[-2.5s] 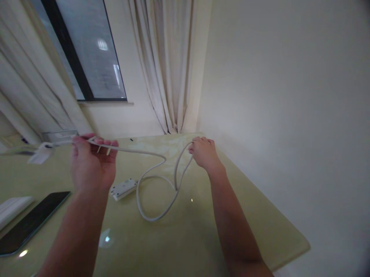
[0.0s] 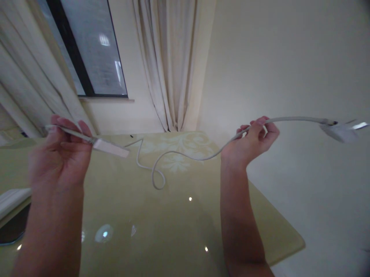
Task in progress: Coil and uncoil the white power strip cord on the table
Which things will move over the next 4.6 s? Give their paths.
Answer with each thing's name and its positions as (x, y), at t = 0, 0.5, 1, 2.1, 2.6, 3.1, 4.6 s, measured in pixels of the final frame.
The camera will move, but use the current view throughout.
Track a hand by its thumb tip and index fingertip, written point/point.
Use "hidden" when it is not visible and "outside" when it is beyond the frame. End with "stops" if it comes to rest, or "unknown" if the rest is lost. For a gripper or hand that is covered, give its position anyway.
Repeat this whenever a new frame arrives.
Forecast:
white power strip with cord: (111, 148) (116, 177) (119, 191) (114, 201) (112, 201) (113, 200) (140, 218)
left hand: (57, 129)/(51, 123) (127, 135)/(130, 142) (121, 155)/(122, 158) (195, 230)/(192, 235) (196, 200)/(193, 202) (188, 188)/(187, 190) (140, 146)/(141, 147)
right hand: (263, 118)/(261, 121) (209, 118)/(203, 123) (184, 127)/(183, 135) (232, 128)/(229, 131) (182, 146)/(182, 144) (184, 138)/(184, 141) (155, 170)/(159, 178)

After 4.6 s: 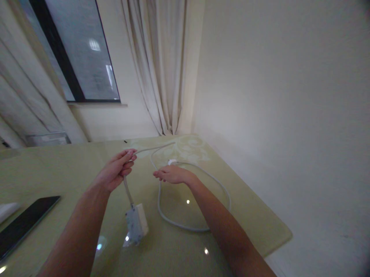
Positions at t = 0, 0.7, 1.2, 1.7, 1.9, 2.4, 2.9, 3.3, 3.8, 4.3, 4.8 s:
white power strip with cord: (136, 224) (189, 152) (185, 158) (191, 149) (190, 149) (199, 133) (193, 140) (191, 143) (191, 147) (166, 159) (185, 179)
left hand: (135, 152)/(136, 152) (153, 166)/(154, 159) (149, 179)/(151, 178) (138, 162)/(132, 158) (135, 160)/(133, 160) (139, 148)/(140, 154) (157, 159)/(155, 163) (172, 180)/(175, 183) (144, 150)/(146, 165) (146, 155)/(144, 172) (164, 167)/(161, 172)
right hand: (151, 175)/(155, 182) (181, 148)/(186, 144) (180, 150)/(184, 142) (185, 143)/(192, 133) (181, 147)/(185, 141) (195, 128)/(198, 123) unknown

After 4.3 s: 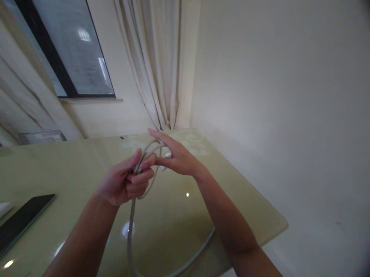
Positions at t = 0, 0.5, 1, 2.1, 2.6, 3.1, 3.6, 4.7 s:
white power strip with cord: (162, 154) (182, 174) (179, 176) (172, 175) (160, 158) (119, 131) (147, 137) (78, 118)
left hand: (140, 150)/(138, 168) (160, 162)/(158, 167) (124, 136)/(129, 143) (150, 153)/(150, 166) (166, 153)/(184, 152) (136, 136)/(137, 151) (138, 150)/(132, 160) (96, 131)/(100, 135)
right hand: (149, 162)/(148, 134) (189, 115)/(187, 129) (176, 123)/(177, 137) (204, 109)/(198, 126) (208, 117)/(197, 135) (172, 130)/(169, 145) (176, 122)/(172, 146) (107, 179)/(102, 215)

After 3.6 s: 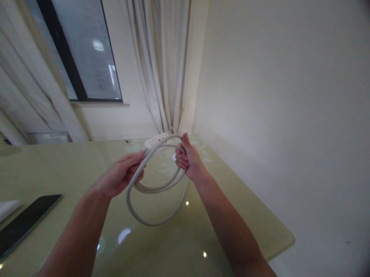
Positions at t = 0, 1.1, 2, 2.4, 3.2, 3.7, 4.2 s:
white power strip with cord: (156, 142) (97, 123) (136, 128) (154, 146) (156, 136) (141, 128) (161, 137)
left hand: (147, 155)/(140, 164) (111, 135)/(114, 139) (118, 146)/(122, 154) (142, 153)/(145, 165) (143, 145)/(152, 157) (135, 139)/(136, 150) (151, 147)/(155, 165)
right hand: (184, 130)/(179, 152) (118, 181)/(109, 218) (177, 146)/(177, 147) (190, 132)/(180, 128) (179, 137)/(174, 141) stops

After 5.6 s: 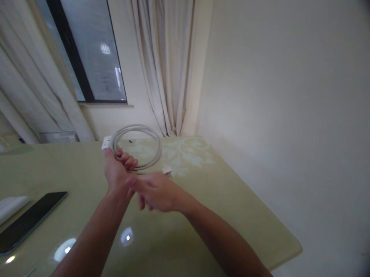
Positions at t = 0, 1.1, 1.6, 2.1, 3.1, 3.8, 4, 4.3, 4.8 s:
white power strip with cord: (109, 144) hidden (178, 166) (179, 168) (178, 167) (174, 168) (169, 170) (145, 179) (139, 175)
left hand: (108, 146)/(118, 154) (169, 174)/(170, 179) (170, 174)/(164, 183) unknown

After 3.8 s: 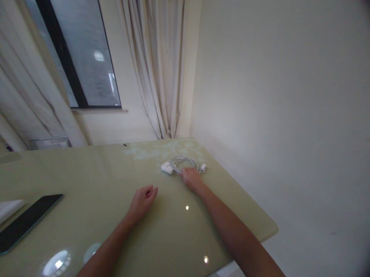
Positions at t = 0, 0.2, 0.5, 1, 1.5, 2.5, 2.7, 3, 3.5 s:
white power strip with cord: (168, 168) (162, 170) (140, 177) (134, 174) (137, 171) (110, 168) (113, 164) (119, 168) (110, 174)
left hand: (158, 188)/(148, 197) (162, 188)/(158, 197) (158, 185)/(161, 186) (145, 179)/(147, 177) (138, 178)/(142, 184) (108, 177)/(116, 183) (109, 178)/(111, 181) (115, 176)/(112, 178) (114, 177)/(106, 181)
right hand: (179, 174)/(182, 173) (171, 179)/(174, 178) (157, 189)/(154, 184) (155, 196)/(153, 192) (181, 169)/(180, 168) (213, 156)/(214, 159) (213, 156)/(214, 160) (211, 157)/(212, 161) (207, 158)/(208, 161)

